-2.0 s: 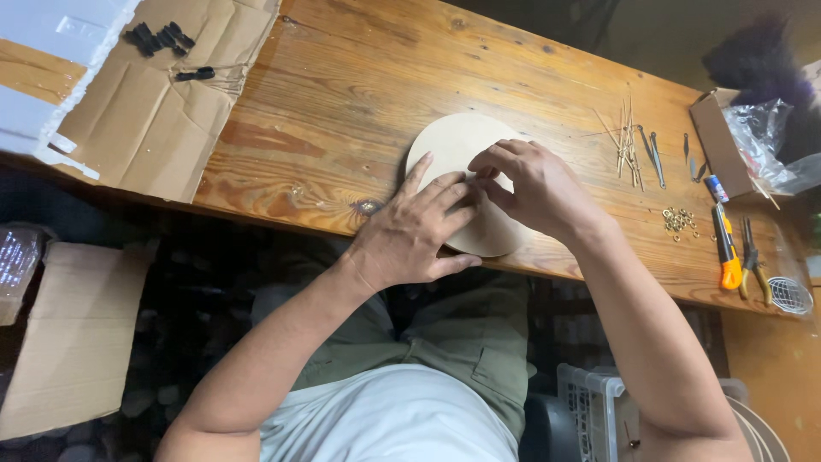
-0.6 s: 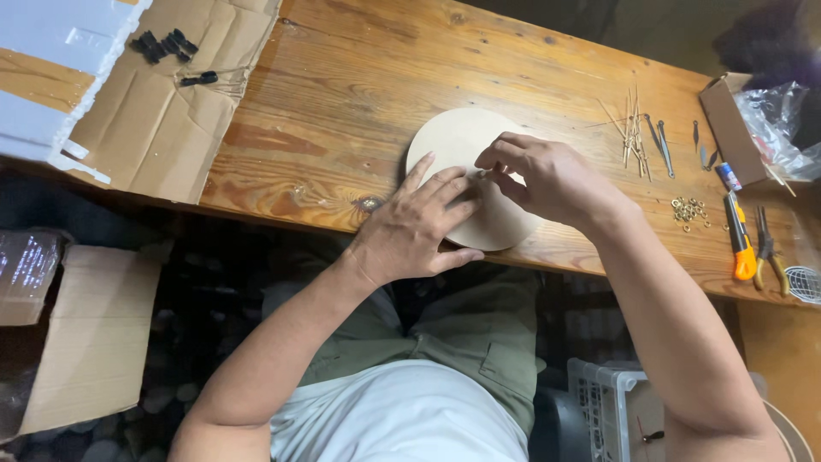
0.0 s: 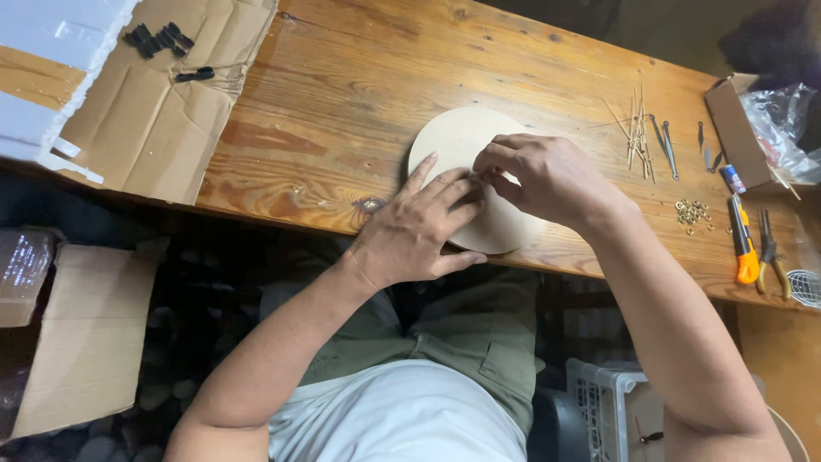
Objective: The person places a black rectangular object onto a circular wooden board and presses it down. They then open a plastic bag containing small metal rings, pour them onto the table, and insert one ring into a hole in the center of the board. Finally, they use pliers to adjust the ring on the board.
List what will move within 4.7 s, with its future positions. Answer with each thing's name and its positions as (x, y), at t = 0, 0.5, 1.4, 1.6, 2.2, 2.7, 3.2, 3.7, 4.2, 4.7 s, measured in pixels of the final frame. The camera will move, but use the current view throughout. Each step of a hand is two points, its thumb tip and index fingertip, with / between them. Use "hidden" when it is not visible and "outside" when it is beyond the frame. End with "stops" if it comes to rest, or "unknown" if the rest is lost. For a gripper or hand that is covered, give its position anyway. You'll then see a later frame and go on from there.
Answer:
right hand: (491, 181)/(489, 172) (496, 179)/(493, 168) (487, 181)/(486, 177) (490, 178)/(489, 172) (498, 183)/(494, 175) (508, 184)/(507, 175) (491, 172)/(492, 168) (481, 173)/(494, 170) (499, 172)/(503, 158) (489, 185)/(492, 175)

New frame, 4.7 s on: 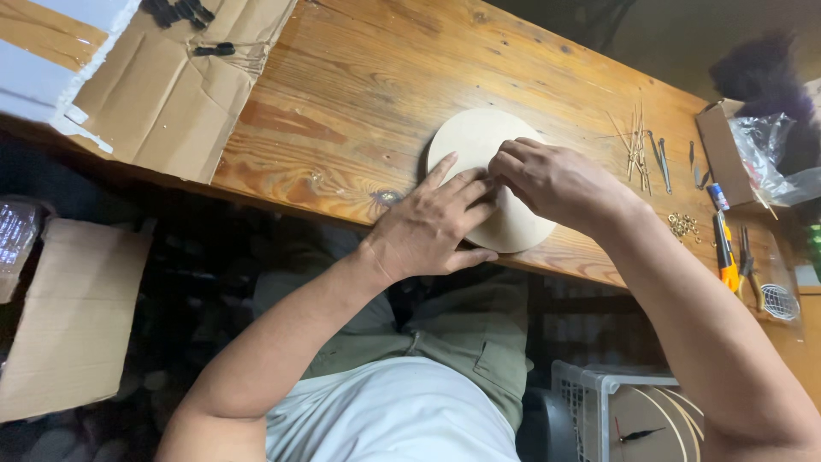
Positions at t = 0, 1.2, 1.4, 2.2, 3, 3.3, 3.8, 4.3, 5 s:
round wooden board: (494, 180) (494, 180) (497, 179) (514, 181) (501, 182) (502, 180) (510, 181) (504, 181) (500, 181)
needle-nose pliers: (747, 267) (747, 267) (747, 267) (758, 263) (746, 260) (763, 263) (676, 247) (591, 225) (561, 205)
left hand: (495, 260)/(490, 210) (493, 260)/(489, 211) (496, 262)/(491, 212) (505, 209)/(504, 185) (503, 181)/(495, 176) (498, 191)/(500, 170) (495, 190)/(494, 171) (488, 182)/(488, 169) (498, 184)/(499, 176)
right hand: (503, 186)/(506, 176) (501, 186)/(505, 176) (500, 183)/(505, 175) (771, 256)/(775, 262) (736, 261)/(746, 267) (756, 260)/(754, 268) (658, 257)/(661, 267) (571, 234)/(596, 231) (540, 212)/(566, 215)

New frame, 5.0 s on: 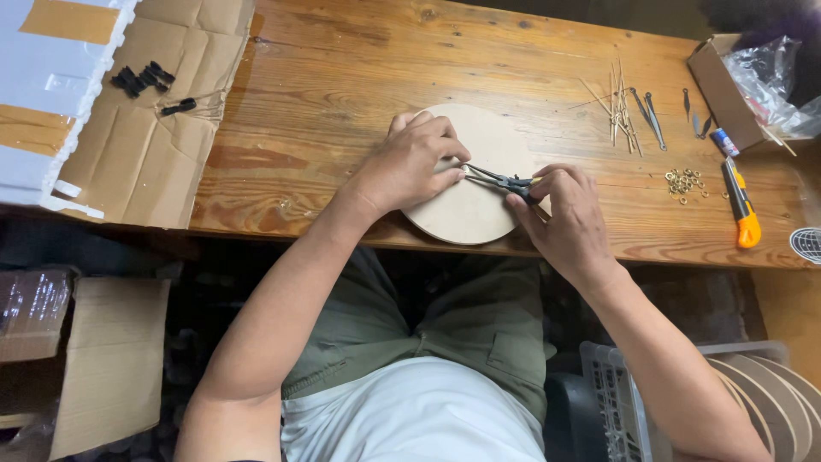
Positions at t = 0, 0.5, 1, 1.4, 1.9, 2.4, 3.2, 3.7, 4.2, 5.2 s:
left hand: (462, 176)/(461, 168) (465, 174)/(463, 170) (467, 173)/(463, 169) (442, 243)/(427, 139) (458, 245)/(408, 147) (480, 256)/(415, 178) (455, 175)/(461, 167) (460, 181)/(460, 169) (463, 185)/(464, 165) (455, 238)/(447, 139)
right hand: (511, 197)/(537, 195) (510, 194)/(526, 181) (511, 191)/(500, 175) (512, 190)/(500, 176) (512, 193)/(501, 178) (512, 196)/(503, 177) (520, 190)/(549, 204) (515, 195)/(542, 209) (509, 193)/(534, 208) (510, 192)/(503, 178)

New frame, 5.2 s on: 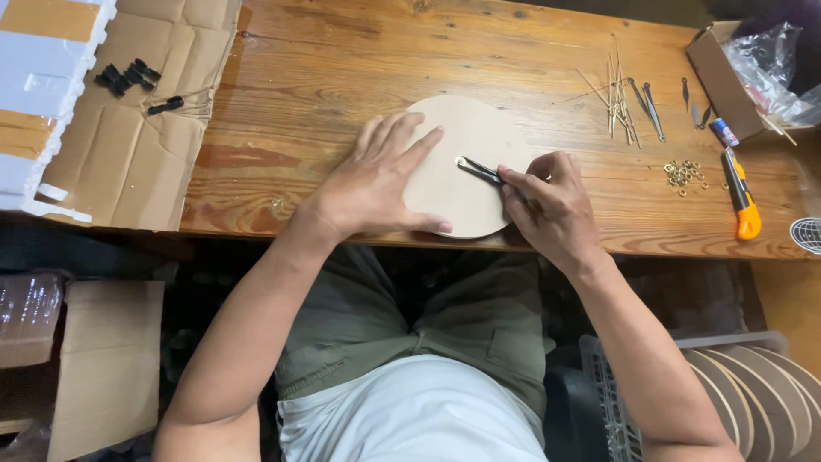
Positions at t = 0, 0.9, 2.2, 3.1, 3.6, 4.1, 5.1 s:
needle-nose pliers: (508, 181) (509, 185) (511, 182) (509, 186) (551, 163) (548, 168) (522, 167)
left hand: (451, 236)/(441, 134) (496, 252)/(425, 150) (469, 247)/(416, 130) (504, 243)/(424, 153) (460, 174)/(460, 154) (466, 160)/(461, 157) (461, 164)/(459, 155)
right hand: (506, 188)/(500, 173) (512, 193)/(503, 175) (513, 191)/(506, 173) (511, 195)/(505, 173) (546, 168)/(557, 154) (546, 175)/(560, 169) (522, 178)/(552, 182)

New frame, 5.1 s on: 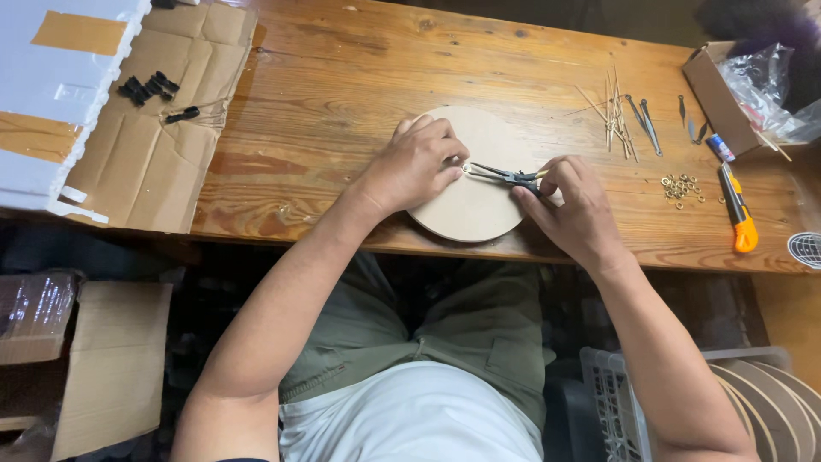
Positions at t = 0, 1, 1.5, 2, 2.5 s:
right hand: (520, 189)/(549, 193) (508, 188)/(530, 182) (510, 188)/(503, 170) stops

